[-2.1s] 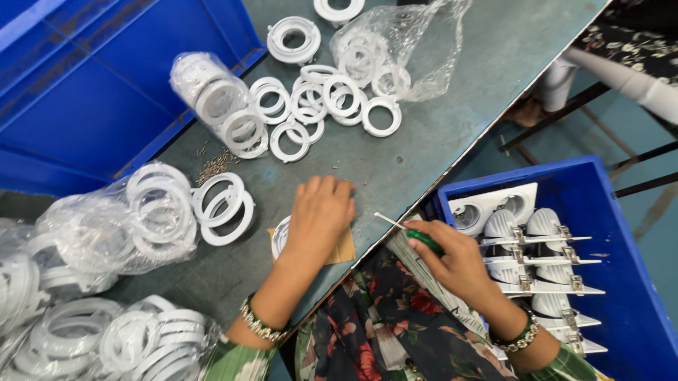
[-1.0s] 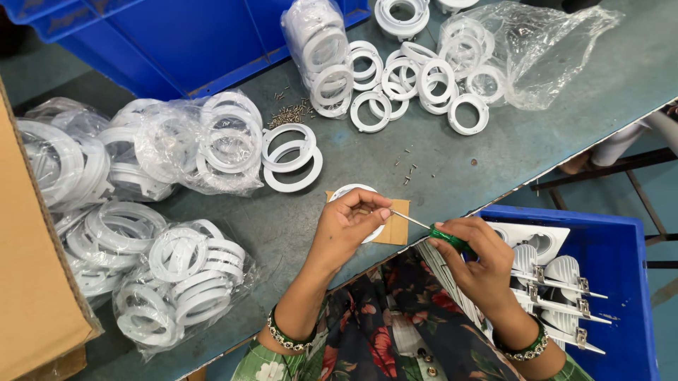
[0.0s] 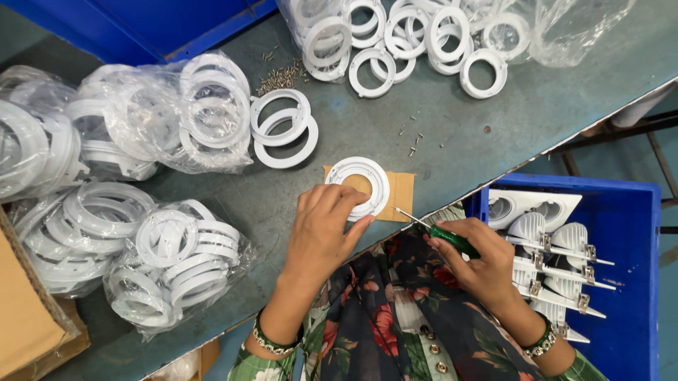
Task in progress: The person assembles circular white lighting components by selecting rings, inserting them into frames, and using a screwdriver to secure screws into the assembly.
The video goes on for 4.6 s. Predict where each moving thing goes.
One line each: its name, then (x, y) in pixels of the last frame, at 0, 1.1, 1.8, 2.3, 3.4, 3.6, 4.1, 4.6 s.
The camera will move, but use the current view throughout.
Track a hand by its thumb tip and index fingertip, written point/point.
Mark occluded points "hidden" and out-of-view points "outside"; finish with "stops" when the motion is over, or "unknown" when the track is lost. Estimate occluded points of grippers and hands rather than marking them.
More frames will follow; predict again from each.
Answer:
green-handled screwdriver: (436, 232) (427, 225) (425, 220) stops
white circular light frame with inner ring: (357, 187) (358, 187) (340, 180) (331, 178) (342, 178) (343, 180) (337, 182) (331, 181)
left hand: (372, 219)/(364, 198) (376, 217)/(372, 198) (367, 215)/(362, 192) (354, 212)/(356, 190) (366, 212)/(360, 196) (367, 214)/(362, 194) (363, 215)/(360, 189) (360, 216)/(353, 185)
right hand: (435, 239)/(443, 223) (427, 233)/(432, 218) (432, 222)/(429, 208) (429, 225)/(436, 213) (419, 227)/(427, 212) (419, 227)/(425, 207) (416, 226)/(430, 209) (420, 226)/(431, 211)

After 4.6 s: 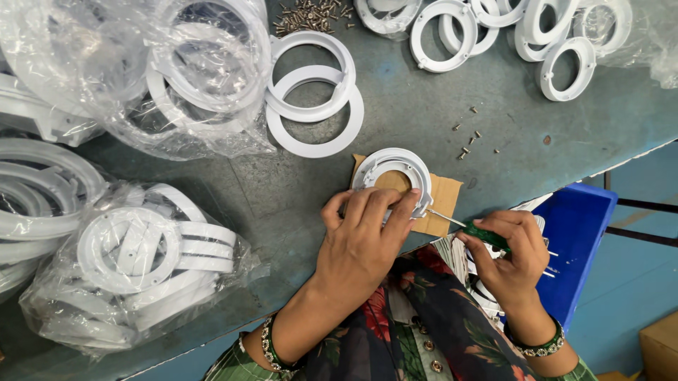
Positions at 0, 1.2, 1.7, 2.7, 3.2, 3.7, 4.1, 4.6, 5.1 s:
green-handled screwdriver: (471, 229) (490, 224) (477, 233) (463, 245) (468, 243) (488, 245) (493, 246) (490, 247) (485, 256)
white circular light frame with inner ring: (392, 185) (429, 192) (422, 191) (420, 194) (427, 188) (452, 194) (448, 197) (430, 188) (433, 190)
left hand: (411, 226)/(416, 192) (430, 226)/(439, 200) (424, 228)/(439, 202) (423, 234)/(435, 210) (430, 230)/(438, 201) (455, 243)/(463, 214) (444, 248)/(450, 232) (432, 228)/(441, 225) (450, 249)/(460, 238)
right hand: (459, 232)/(481, 223) (483, 231)/(499, 214) (468, 240)/(486, 224) (464, 244)/(461, 235) (470, 243)/(471, 233) (487, 247)/(490, 236) (492, 248)/(494, 236) (491, 249)/(493, 237) (483, 263)/(488, 246)

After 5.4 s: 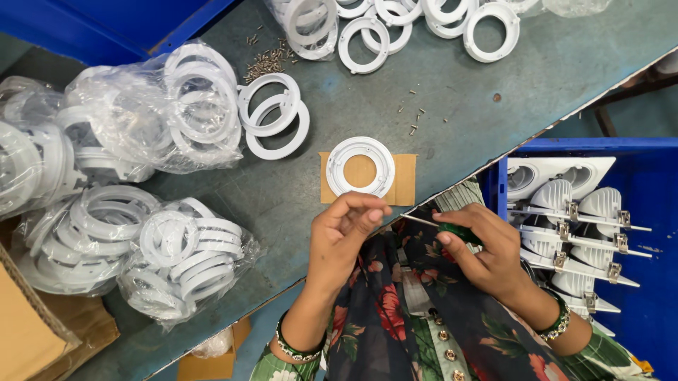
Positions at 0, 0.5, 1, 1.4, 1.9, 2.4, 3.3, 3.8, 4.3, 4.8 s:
green-handled screwdriver: (443, 226) (438, 232) (443, 226) (446, 204) (439, 197) (436, 194) (441, 205) (441, 213) (443, 215) (441, 220)
left hand: (379, 213)/(383, 205) (387, 216)/(392, 209) (402, 227)/(392, 195) (386, 203)/(375, 180) (386, 195)/(381, 174) (387, 198)/(382, 178) (382, 206)/(374, 184) stops
right hand: (441, 233)/(441, 216) (432, 240)/(443, 222) (439, 232)/(445, 216) (443, 213)/(447, 195) (435, 205)/(440, 186) (434, 204)/(439, 185) (438, 211)/(449, 197) (438, 218)/(447, 207) (439, 221)/(447, 211) (436, 226)/(449, 215)

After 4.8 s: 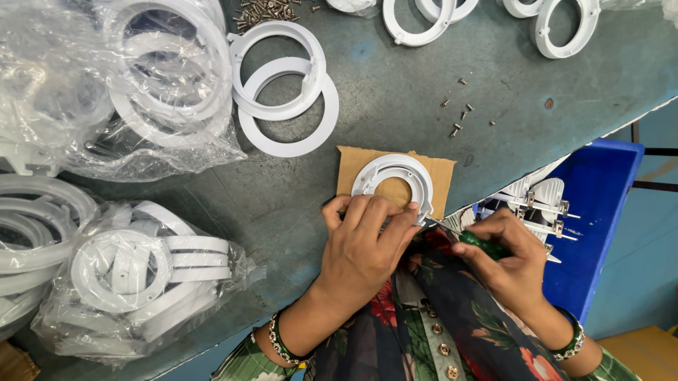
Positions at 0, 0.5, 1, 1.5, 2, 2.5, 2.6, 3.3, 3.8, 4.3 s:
green-handled screwdriver: (464, 237) (464, 240) (466, 234) (463, 228) (468, 222) (472, 226) (469, 227) (471, 221) stops
left hand: (417, 232)/(417, 207) (418, 233)/(418, 206) (417, 233)/(418, 207) (417, 226)/(418, 203) (418, 226)/(418, 203) (423, 230)/(421, 204) (422, 233)/(422, 202) (407, 209)/(422, 173) (405, 207)/(415, 173) (404, 208)/(413, 175)
right hand: (460, 245)/(471, 232) (458, 246)/(471, 232) (462, 238)/(469, 222) (464, 225)/(459, 219) (464, 224)/(467, 216) (460, 232)/(481, 220) (459, 233)/(479, 218) (462, 226)/(483, 214) (457, 222)/(477, 209) (457, 225)/(473, 204)

